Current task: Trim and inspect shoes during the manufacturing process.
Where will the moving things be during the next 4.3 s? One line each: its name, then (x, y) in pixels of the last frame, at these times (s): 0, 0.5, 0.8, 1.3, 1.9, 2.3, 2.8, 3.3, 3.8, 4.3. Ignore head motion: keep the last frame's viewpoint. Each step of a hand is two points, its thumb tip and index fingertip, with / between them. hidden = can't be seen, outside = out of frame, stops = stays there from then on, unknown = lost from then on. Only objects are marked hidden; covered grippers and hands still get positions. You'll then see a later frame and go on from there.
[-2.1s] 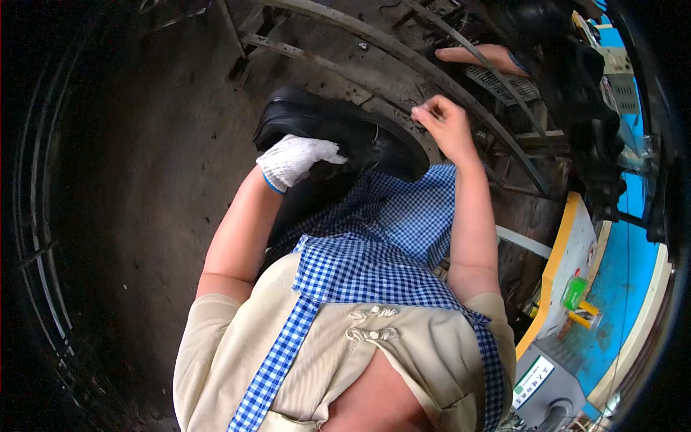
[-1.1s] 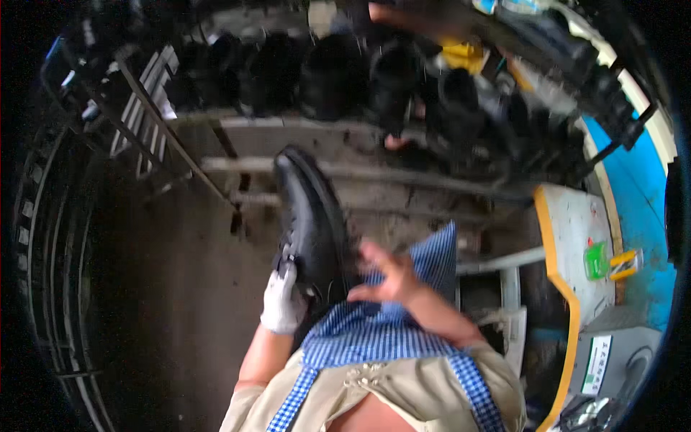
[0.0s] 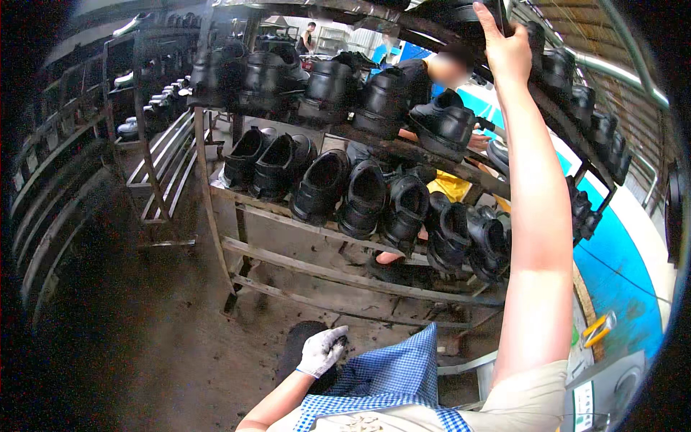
black leather shoe: hidden (412, 13) (393, 31) (294, 312) (338, 357) (335, 360) (325, 355) (332, 357) (335, 358) (348, 360)
yellow-handled trimming knife: hidden hidden hidden hidden (368, 341) (504, 369) (569, 368) (581, 344) (564, 336) (434, 305)
flat metal strip: hidden hidden hidden hidden hidden hidden hidden (592, 334) (550, 307) (387, 312)
left hand: (341, 343)/(345, 330) (344, 344)/(348, 331) (338, 343)/(343, 329) (249, 277)/(245, 259) (336, 341)/(325, 306) (332, 343)/(326, 313) (315, 325)/(307, 302) (323, 326)/(316, 303) (334, 331)/(329, 307) (355, 333)/(349, 313)
right hand: (478, 10)/(500, 26) outside (380, 34)/(395, 12) (362, 367)/(352, 364) (374, 336)/(367, 325) (398, 324)/(395, 313) (565, 350)/(569, 358) (578, 339)/(577, 338) (562, 326)/(559, 324) (421, 306)/(412, 306)

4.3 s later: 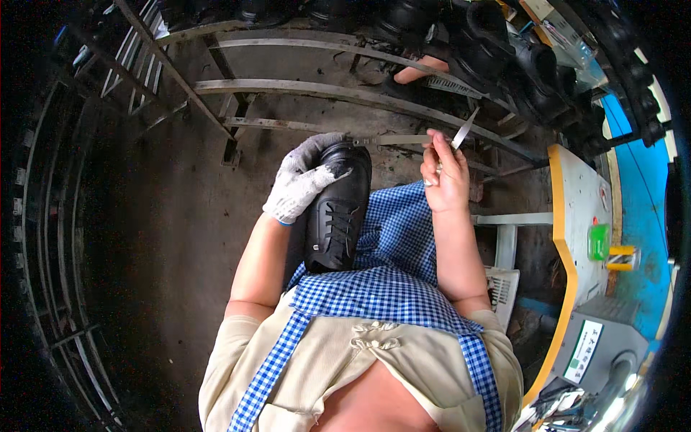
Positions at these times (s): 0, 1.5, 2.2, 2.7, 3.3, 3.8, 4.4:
black leather shoe: (338, 207) (329, 209) (328, 209) (327, 209) (327, 213) stops
yellow-handled trimming knife: (459, 137) (607, 256) (363, 169) (358, 166) (353, 165) (355, 164) (364, 165)
flat metal strip: (393, 139) (608, 249) hidden hidden hidden hidden hidden
left hand: (344, 169)/(340, 140) (327, 172)/(321, 141) unknown
right hand: (440, 136)/(428, 135) (608, 240)/(614, 240) (393, 188)/(376, 170) (394, 185)/(372, 167) (376, 188)/(365, 166) (387, 178)/(373, 165) (397, 177)/(382, 166)

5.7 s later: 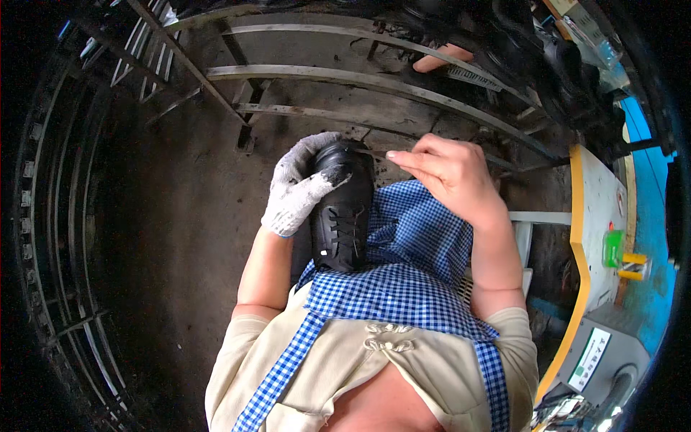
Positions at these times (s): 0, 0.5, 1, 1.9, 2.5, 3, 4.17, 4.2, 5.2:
black leather shoe: (342, 206) (341, 203) (339, 200) (417, 155) (449, 149) (392, 171) (393, 159) (393, 161) (373, 169)
yellow-handled trimming knife: (380, 154) (388, 157) (423, 154) (501, 181) (518, 166) (450, 195) (454, 211) (455, 211) (404, 251)
right hand: (412, 166)/(397, 152) (421, 168)/(406, 155) (417, 169)/(411, 139) (434, 199)/(478, 134) (466, 170)/(502, 130) (416, 197)/(431, 150) (441, 207)/(449, 193) (446, 197)/(451, 183) (411, 233)/(422, 219)

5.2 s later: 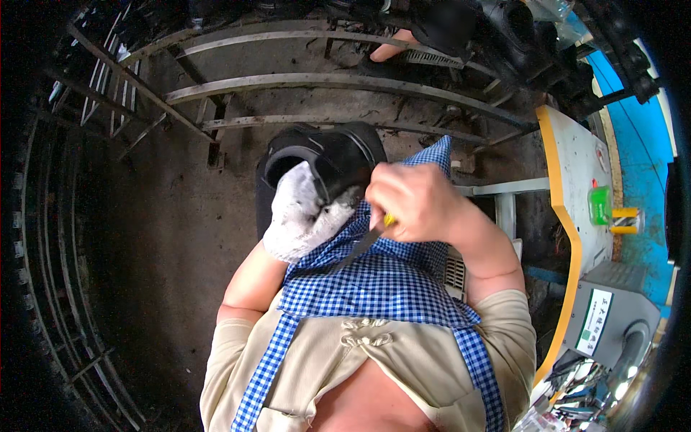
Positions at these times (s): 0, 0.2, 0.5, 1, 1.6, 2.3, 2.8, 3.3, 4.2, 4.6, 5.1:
black leather shoe: (329, 162) (321, 147) (325, 170) hidden hidden hidden hidden hidden hidden hidden hidden
black leather shoe: hidden hidden hidden hidden hidden hidden (169, 91) (255, 156) (290, 165) (236, 143) (272, 151)
yellow-handled trimming knife: (369, 238) (386, 216) (412, 145) hidden hidden hidden (191, 71) (329, 141) (365, 129) (347, 152) (371, 147)
left hand: (353, 205)/(358, 182) (335, 179)/(338, 158) (341, 209)/(336, 192) (291, 153)/(287, 133) (324, 177)/(324, 157) (320, 175)/(321, 158) (183, 196)/(169, 184) (232, 172)/(227, 141) (295, 190)/(268, 158) (242, 167)/(213, 152) (281, 180)/(264, 162)
right hand: (375, 218)/(381, 203) (382, 219)/(387, 201) (362, 217)/(347, 134) unknown

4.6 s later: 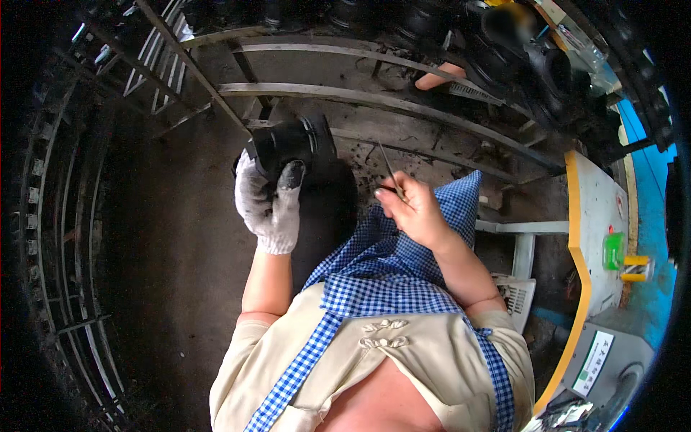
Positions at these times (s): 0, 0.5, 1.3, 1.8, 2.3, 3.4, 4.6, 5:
black leather shoe: (289, 149) (325, 162) (328, 171) (326, 180) (284, 135) (337, 177) (333, 214) (338, 222)
yellow-handled trimming knife: (392, 175) (418, 174) (397, 180) (399, 162) (386, 201) hidden (365, 182) (372, 183)
left hand: (297, 173)/(272, 153) (336, 191)/(324, 172) (345, 200)/(333, 187) (346, 202)/(334, 196) (293, 145)/(269, 129) (254, 154)/(272, 142) (338, 203)/(321, 150) (343, 210)/(331, 160)
right hand: (379, 193)/(382, 190) (388, 177)/(388, 159) (373, 172)/(378, 166) (374, 178)/(380, 176) (366, 205)/(367, 202) (402, 218)/(382, 183) (398, 194)/(378, 178) (410, 196)/(388, 184)

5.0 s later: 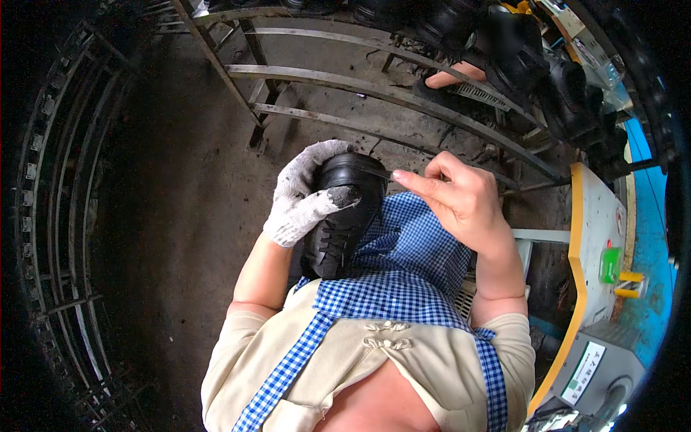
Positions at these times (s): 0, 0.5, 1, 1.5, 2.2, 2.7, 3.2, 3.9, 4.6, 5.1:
black leather shoe: (343, 213) (344, 213) (305, 170) (351, 152) (354, 156) (358, 154) (345, 138) hidden hidden hidden
yellow-handled trimming knife: (384, 175) (374, 172) (413, 218) (446, 167) (458, 154) (449, 153) (442, 152) outside hidden (447, 89)
left hand: (353, 201)/(343, 149) (353, 201)/(340, 146) (222, 136)/(257, 117) (249, 133)/(263, 119) (257, 137)/(271, 122) (260, 141)/(277, 131) (280, 149)/(270, 134) unknown
right hand: (422, 191)/(402, 177) (407, 187)/(386, 171) (391, 233)/(409, 179) (424, 190)/(414, 164) (412, 209)/(418, 167) (429, 189)/(420, 164) (398, 195)/(404, 163) outside unknown

